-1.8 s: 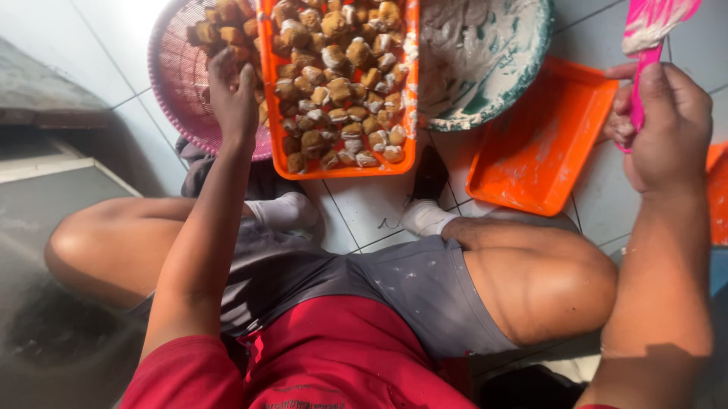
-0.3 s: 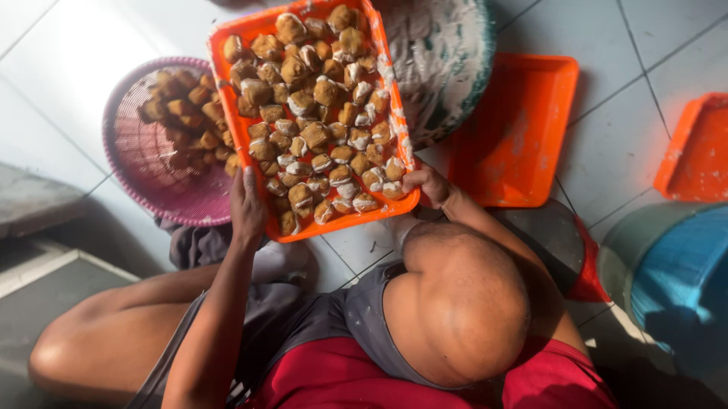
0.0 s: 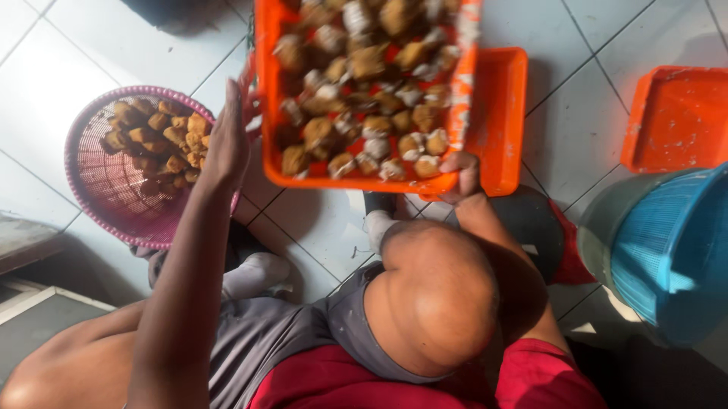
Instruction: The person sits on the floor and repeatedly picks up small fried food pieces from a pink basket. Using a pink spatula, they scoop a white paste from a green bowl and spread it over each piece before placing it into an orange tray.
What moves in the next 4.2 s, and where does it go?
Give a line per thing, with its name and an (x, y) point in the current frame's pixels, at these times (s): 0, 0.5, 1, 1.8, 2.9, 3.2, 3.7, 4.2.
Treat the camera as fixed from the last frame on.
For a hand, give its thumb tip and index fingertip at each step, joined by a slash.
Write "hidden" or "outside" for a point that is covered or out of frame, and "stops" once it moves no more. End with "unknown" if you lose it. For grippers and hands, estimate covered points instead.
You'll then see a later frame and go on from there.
orange tray filled with stuffed pieces: (364, 82) (610, 16) outside stops
paste-smeared empty orange tray: (491, 123) (491, 123) (491, 123) (482, 94) (611, 87) outside (246, 73) (269, 56)
pink basket of fried pieces: (146, 166) (146, 166) (176, 165) (215, 171) (228, 136) (209, 156) (187, 145) (197, 125)
left hand: (227, 90)/(247, 79) (169, 93)/(188, 93) (212, 169)/(205, 161) (243, 194)/(239, 191) (288, 159)/(285, 150) (273, 187)/(266, 178) (251, 187)/(250, 180) (225, 191)/(227, 189)
right hand: (445, 167)/(422, 133) (575, 108)/(574, 96) (561, 56)/(554, 58) (446, 126)/(466, 121) (659, 173)/(651, 188) (652, 42)/(652, 47) (298, 112)/(300, 121) (323, 97)/(321, 102)

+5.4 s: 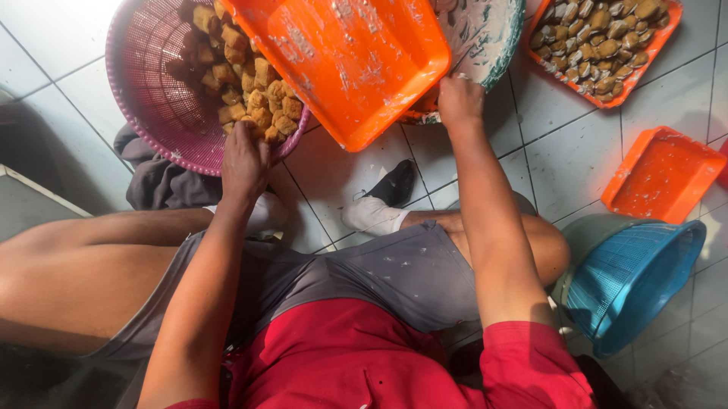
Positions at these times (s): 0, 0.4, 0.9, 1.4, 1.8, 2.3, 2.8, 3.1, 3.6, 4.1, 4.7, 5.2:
pink spatula: hidden (448, 107) (500, 79) (457, 89) (465, 91) (520, 96) (470, 182) (458, 206) (420, 221) (433, 222) (442, 219) (432, 221)
fried food piece: hidden hidden hidden hidden hidden (283, 171) (427, 188) (420, 210) (363, 161) (414, 182) (380, 168) (368, 175)
left hand: (262, 139)/(251, 125) (260, 138)/(242, 123) (250, 141)/(254, 129) (289, 130)/(287, 137) (332, 160)/(325, 155) (299, 181)/(304, 172) (430, 206)/(427, 188) (427, 232)/(422, 211) (370, 182)/(365, 175) (405, 254)/(398, 186) (394, 224)/(393, 197) (377, 218)/(380, 203)
right hand: (446, 87)/(448, 86) (457, 113)/(450, 106) (503, 97)/(496, 92) (451, 102)/(449, 102) (478, 105)/(468, 106) (512, 100)/(509, 95) (457, 222)/(454, 207) (445, 231)/(439, 218) (441, 232)/(415, 232) (448, 232)/(441, 208) (463, 224)/(468, 207) (449, 234)/(453, 215)

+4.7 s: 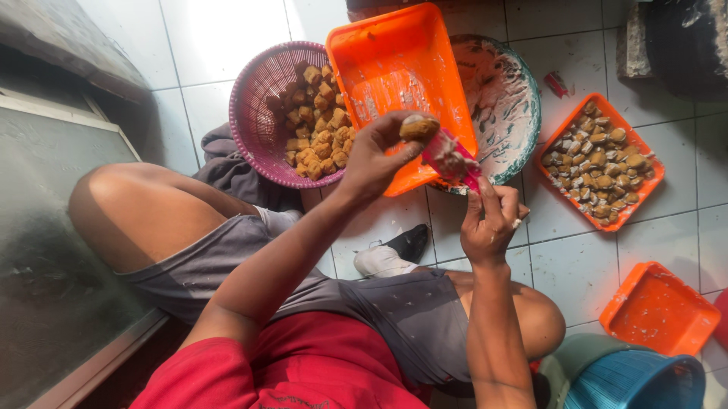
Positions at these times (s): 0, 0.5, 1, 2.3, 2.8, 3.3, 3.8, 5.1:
paste-smeared empty orange tray: (400, 94) (400, 94) (400, 94) (401, 139) (442, 173) (457, 177) (458, 152) (441, 124)
pink spatula: (458, 165) (449, 159) (492, 153) (492, 143) (528, 156) (554, 155) (638, 206) outside
fried food piece: (417, 128) (406, 128) (389, 154) (387, 199) stops
left hand: (423, 149)/(429, 125) (414, 137)/(422, 112) (395, 161)/(406, 131) (350, 143)/(346, 129) (386, 168)/(388, 154) (406, 165)/(407, 152) (406, 135)/(409, 125) (398, 141)/(406, 131)
right hand: (472, 190)/(478, 178) (460, 187)/(466, 173) (491, 182)/(469, 183) (494, 163)/(495, 160) (524, 175)/(524, 172) (545, 178)/(545, 173) (616, 213)/(613, 221) outside

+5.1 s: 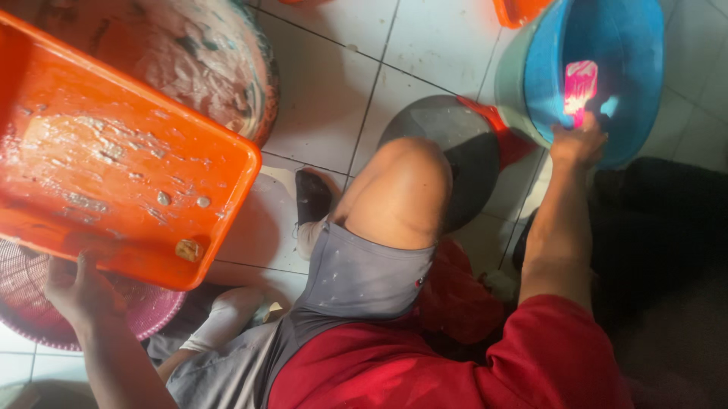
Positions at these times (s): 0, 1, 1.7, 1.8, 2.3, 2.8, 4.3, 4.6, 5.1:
paste-smeared empty orange tray: (108, 159) (137, 141) (149, 123) (144, 126) (176, 117) (316, 63) (316, 60) (331, 84) (331, 84)
pink spatula: (580, 97) (213, 82) (180, 87) (175, 90) (227, 82) (368, 121) (360, 106) (208, 86) (150, 166)
pink basket of fried pieces: (85, 298) (85, 298) (85, 298) (84, 307) (45, 289) (54, 256) (29, 283) (60, 275) (60, 275)
left hand: (99, 251)/(85, 238) (98, 221)/(84, 209) (106, 303)/(85, 300) (149, 317)/(113, 315) (119, 318)/(87, 316) (132, 240)/(105, 238) (60, 302)/(35, 296) (67, 267)/(70, 257) (95, 268)/(84, 268)
right hand: (552, 126)/(574, 116) (235, 126)/(239, 105) (203, 127)/(207, 119) (199, 129)/(202, 120) (237, 125)/(244, 117) (338, 127)/(347, 130) (339, 117)/(351, 128) (221, 117)/(230, 109) (164, 158)/(163, 159)

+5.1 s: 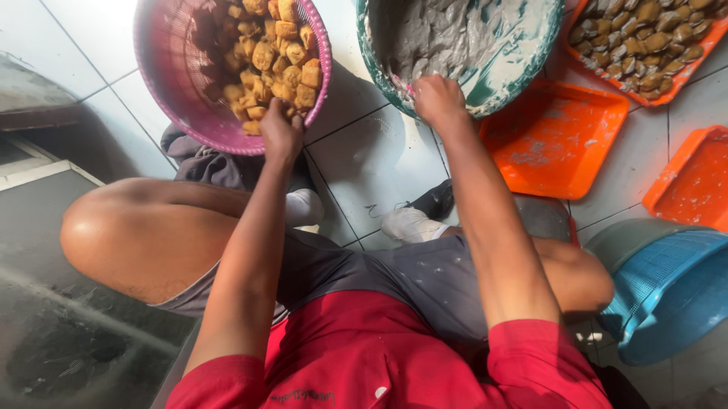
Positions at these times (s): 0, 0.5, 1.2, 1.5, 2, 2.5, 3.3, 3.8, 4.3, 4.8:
pink spatula: (405, 87) (461, 72) (506, 125) (544, 151) (601, 185) (685, 225) (505, 119) (416, 128) (479, 126) (556, 144)
fried food piece: (289, 111) (400, 88) (462, 107) (525, 155) (574, 154) (552, 198) hidden hidden hidden hidden
fried food piece: hidden hidden hidden hidden hidden hidden hidden (281, 125) (396, 109) (511, 125)
left hand: (295, 116)/(289, 108) (409, 88)/(399, 75) (486, 105)/(476, 88) (521, 176)/(531, 117) (577, 177)/(591, 145) (557, 207)/(555, 192) (350, 110)/(333, 92) (297, 127)/(266, 110) (386, 106)/(371, 100) (512, 122)/(502, 121)
right hand: (422, 95)/(417, 92) (439, 106)/(439, 109) (511, 160)/(485, 163) (545, 190)/(533, 175) (594, 216)/(593, 208) (672, 244)/(650, 234) (506, 149)/(495, 146) (427, 138)/(422, 127) (457, 160)/(457, 159) (543, 177)/(515, 173)

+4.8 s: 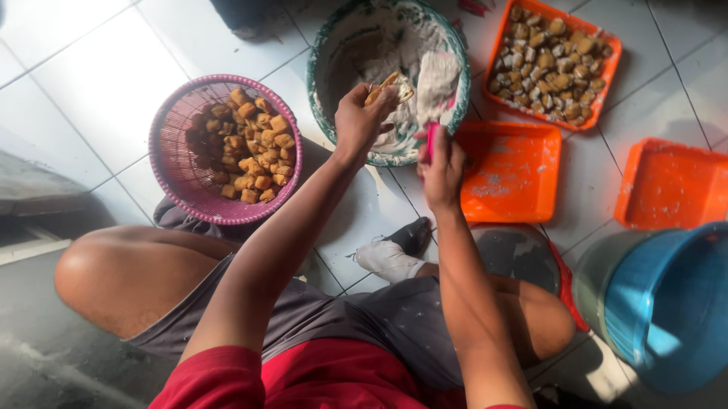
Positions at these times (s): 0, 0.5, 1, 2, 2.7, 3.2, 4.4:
pink spatula: (436, 102) (441, 103) (469, 115) (613, 189) (390, 129) (403, 137) (422, 109)
fried food piece: (389, 89) (425, 96) (416, 85) (482, 200) (461, 209) (444, 216) hidden
fried food piece: hidden hidden hidden hidden hidden (272, 166) (392, 99)
left hand: (394, 90)/(393, 96) (414, 120)/(420, 87) (417, 105)/(417, 75) (475, 206)/(479, 196) (265, 163)/(252, 161) (270, 164)/(261, 162) (400, 97)/(394, 89)
right hand: (435, 131)/(416, 136) (449, 131)/(442, 131) (471, 140)/(476, 139) (642, 177)/(616, 182) (405, 143)/(403, 138) (410, 148)/(406, 147) (431, 132)/(410, 136)

